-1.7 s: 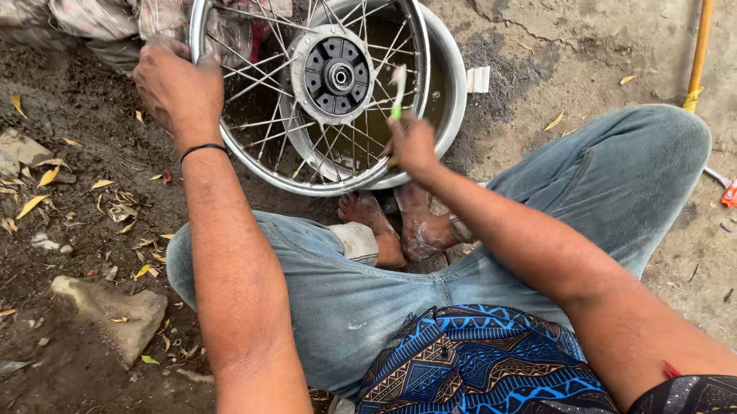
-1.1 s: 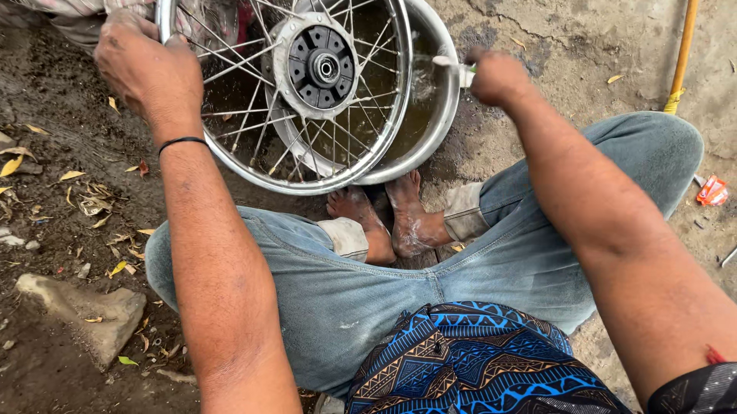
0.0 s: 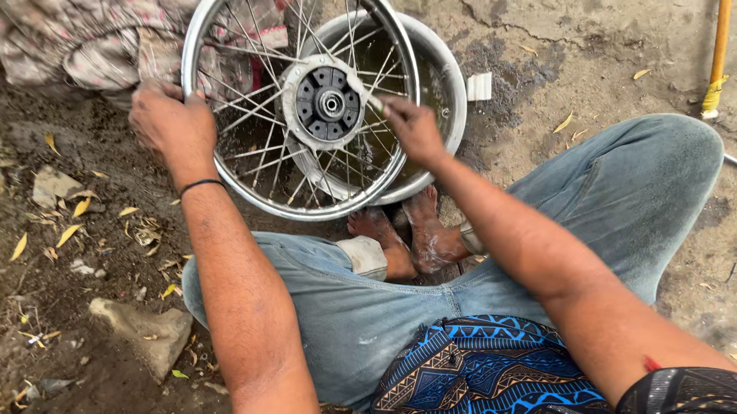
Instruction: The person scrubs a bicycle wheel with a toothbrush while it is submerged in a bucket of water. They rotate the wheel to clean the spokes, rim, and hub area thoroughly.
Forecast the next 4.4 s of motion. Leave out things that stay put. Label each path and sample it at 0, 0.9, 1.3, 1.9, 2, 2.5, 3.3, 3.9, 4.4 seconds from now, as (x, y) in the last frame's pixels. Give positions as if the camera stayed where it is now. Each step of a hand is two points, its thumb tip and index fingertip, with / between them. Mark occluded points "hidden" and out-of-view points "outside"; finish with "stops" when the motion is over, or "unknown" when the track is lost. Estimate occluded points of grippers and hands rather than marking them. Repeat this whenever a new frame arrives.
green and white toothbrush: (377, 105) (366, 86) (371, 101) (372, 103) (375, 127) (372, 115) (373, 140) (365, 69) (345, 52)
left hand: (194, 99)/(181, 102) (198, 106)/(187, 106) (200, 102)/(187, 100) (199, 95)/(184, 98) (199, 90)/(183, 95) (188, 86)/(177, 100) (171, 85)/(171, 92) (202, 89)/(185, 97) (205, 83)/(188, 94)
right hand: (390, 99)/(387, 91) (377, 92)/(386, 99) (379, 110)/(385, 119) (377, 127)/(381, 135) (377, 126)/(379, 137) (377, 129)/(378, 142) (378, 140)/(375, 157) (378, 68)/(385, 75) (341, 62)/(349, 51)

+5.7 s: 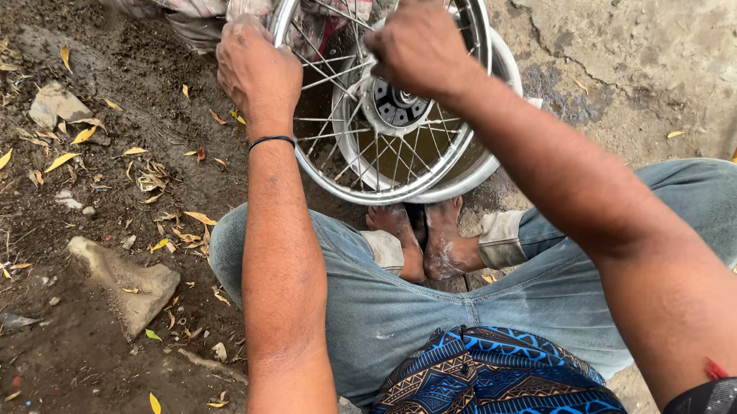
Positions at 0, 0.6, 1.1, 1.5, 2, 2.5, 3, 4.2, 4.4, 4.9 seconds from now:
spoked metal wheel: (391, 101) (383, 113) (397, 83) (394, 79) (394, 82) (396, 77) (390, 79) (396, 83) (395, 88) (405, 81)
green and white toothbrush: (368, 69) (381, 110) (396, 36) (412, 50) (417, 46) (429, 37) (423, 130) (388, 174) (396, 162) (404, 126)
left hand: (275, 47)/(264, 42) (278, 45)/(265, 44) (279, 42)/(262, 45) (274, 43)/(261, 42) (277, 50)/(266, 52) (279, 47)/(265, 46) (281, 47)/(262, 44) (264, 31)/(249, 34) (264, 30)/(247, 39) (276, 38)/(257, 42)
right hand: (384, 54)/(389, 43) (394, 92)/(387, 71) (404, 55)/(407, 46) (422, 64)/(437, 64) (428, 64)/(442, 65) (438, 72)/(452, 81) (424, 124)/(434, 127) (396, 158)/(400, 168) (395, 171)/(407, 174) (412, 143)/(428, 140)

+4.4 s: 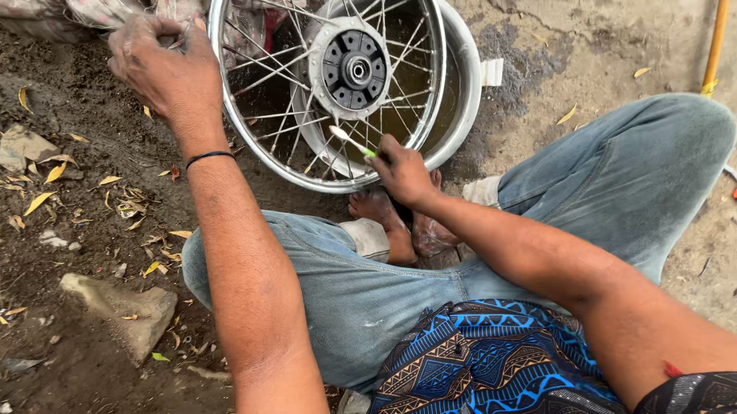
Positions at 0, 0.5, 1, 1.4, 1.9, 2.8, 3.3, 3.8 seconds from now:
green and white toothbrush: (363, 148) (364, 109) (394, 124) (374, 116) (398, 126) (372, 107) (454, 93) (447, 114)
left hand: (197, 25)/(178, 36) (211, 32)/(191, 39) (209, 29)/(189, 40) (205, 29)/(191, 42) (205, 22)/(191, 37) (221, 35)/(199, 44) (233, 64)/(215, 58) (290, 24)/(240, 41)
right hand: (363, 157)/(376, 159) (375, 126)/(391, 121) (387, 127)/(402, 128) (389, 132)/(404, 124) (397, 130)/(414, 124) (384, 120)/(394, 115) (441, 91)/(443, 101) (440, 83)/(434, 91)

